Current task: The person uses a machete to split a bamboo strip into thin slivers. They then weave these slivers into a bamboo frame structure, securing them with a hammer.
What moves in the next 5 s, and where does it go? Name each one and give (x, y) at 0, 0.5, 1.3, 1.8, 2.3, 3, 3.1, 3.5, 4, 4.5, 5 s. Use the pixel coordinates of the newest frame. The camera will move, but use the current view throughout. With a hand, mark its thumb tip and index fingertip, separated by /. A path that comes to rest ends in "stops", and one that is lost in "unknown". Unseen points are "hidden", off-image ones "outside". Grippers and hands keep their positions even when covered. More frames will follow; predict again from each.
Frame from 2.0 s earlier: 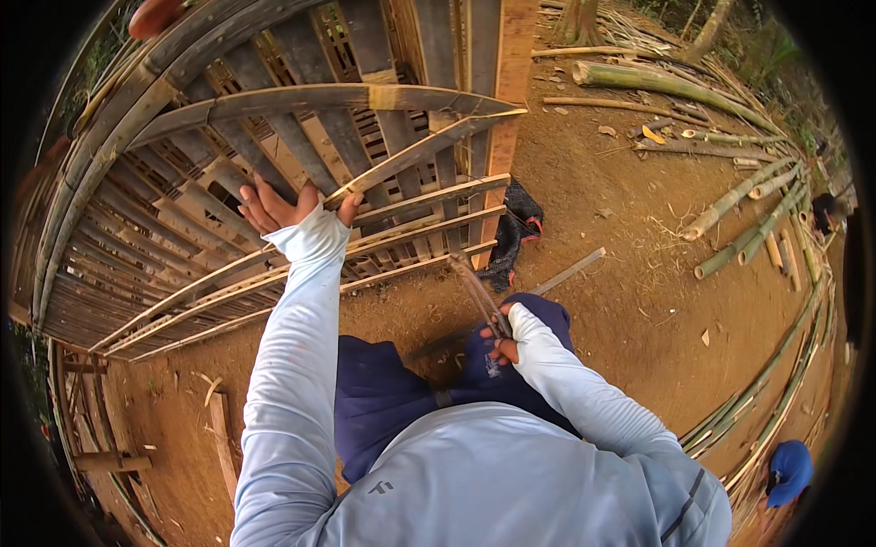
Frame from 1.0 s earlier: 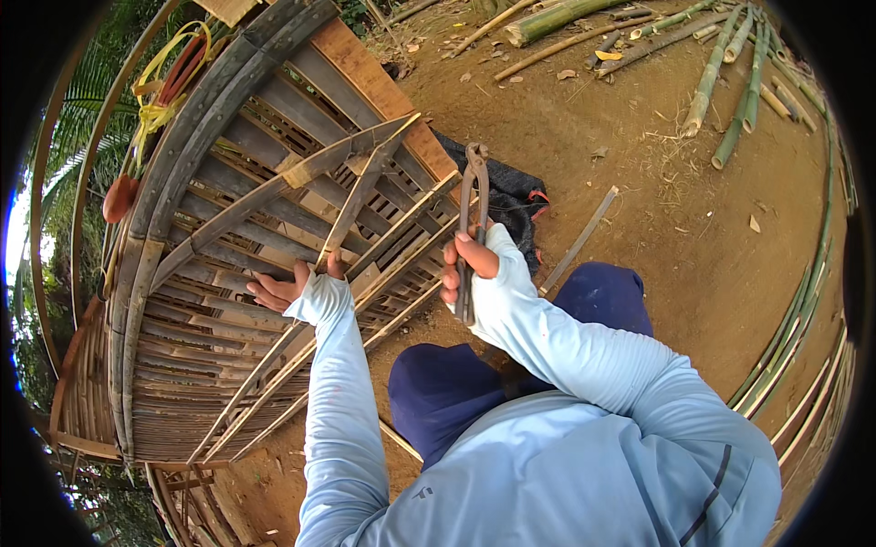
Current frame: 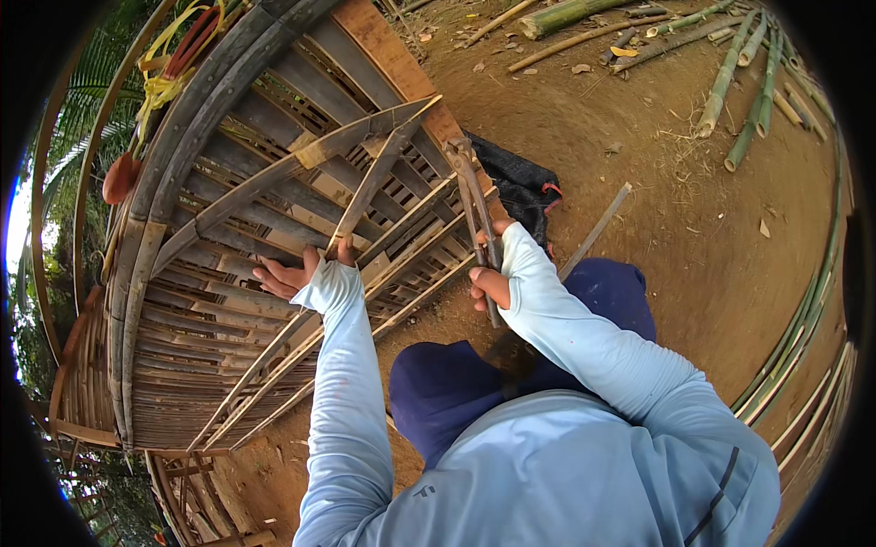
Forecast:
rusty metal pincers: (478, 223) (480, 189) (457, 178) (459, 175) (470, 156) (474, 183) (469, 185) (482, 184) (483, 186) (480, 161) (480, 157)
left hand: (345, 234)/(311, 247) (352, 233)/(316, 249) (354, 232)/(319, 248) (354, 233)/(319, 246) (358, 233)/(321, 241) stops
right hand: (471, 269)/(479, 237) (514, 227)/(512, 201) (502, 218)/(492, 199) (493, 208)/(496, 190) (513, 169)/(504, 150) (492, 208)/(494, 218) (487, 218)/(485, 232) (509, 220)/(506, 195) (500, 225)/(498, 193) (524, 207)/(531, 176) (514, 174)/(523, 150)

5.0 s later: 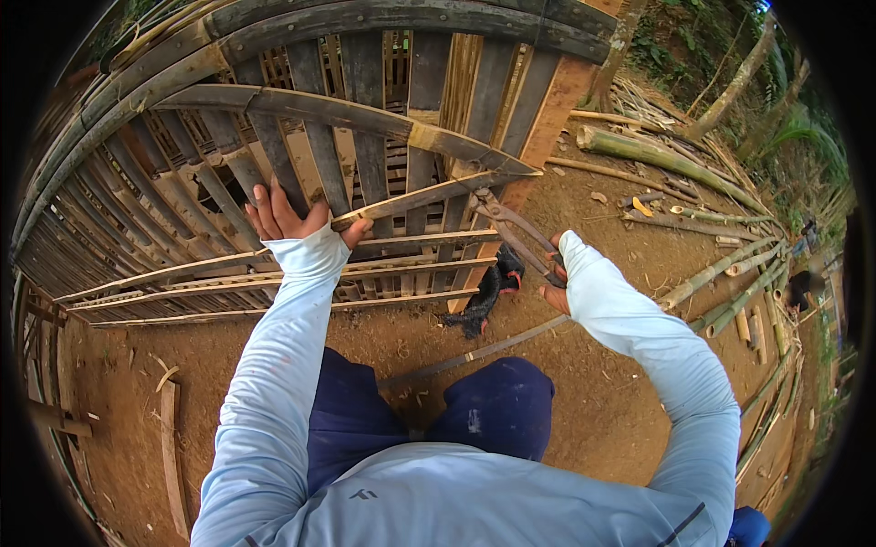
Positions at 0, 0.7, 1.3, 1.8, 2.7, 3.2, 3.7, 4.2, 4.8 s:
rusty metal pincers: (520, 235) (505, 239) (526, 246) (525, 267) (514, 265) (519, 248) (530, 245) (511, 259) (514, 251)
right hand: (539, 269)/(554, 254) (526, 292)/(544, 254) (526, 298)/(519, 270) (533, 308)/(516, 279) (527, 299)/(522, 279) (515, 299)/(521, 273) (543, 304)/(544, 276) (516, 307)/(510, 299) (529, 310)/(541, 276)

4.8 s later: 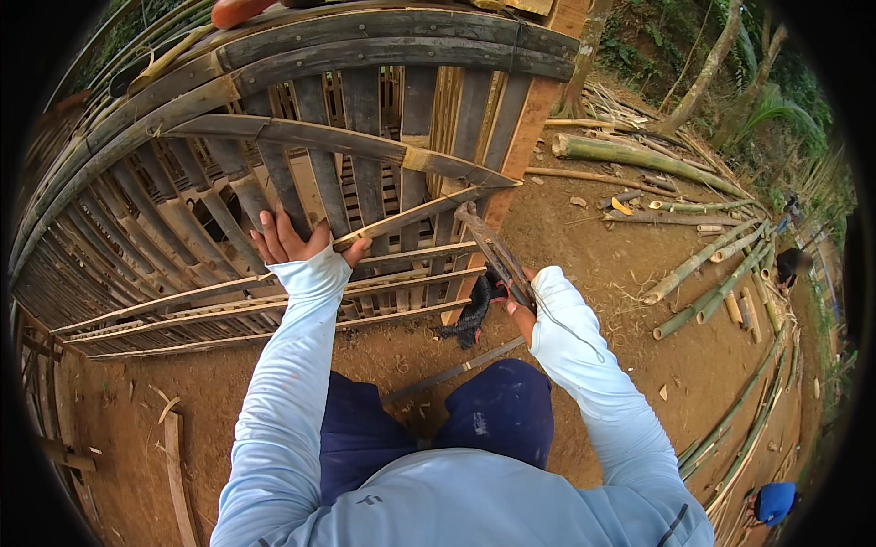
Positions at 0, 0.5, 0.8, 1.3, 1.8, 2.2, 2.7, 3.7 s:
rusty metal pincers: (498, 257) (516, 258) (495, 268) (486, 281) (476, 334) (549, 362) (555, 361) (513, 272)
right hand: (518, 309)/(525, 277) (526, 305)/(532, 291) (486, 317)/(504, 324) (485, 312)/(464, 316) (471, 374)/(470, 339) (541, 385)/(540, 367) (546, 392)/(550, 373) (513, 314)/(549, 289)

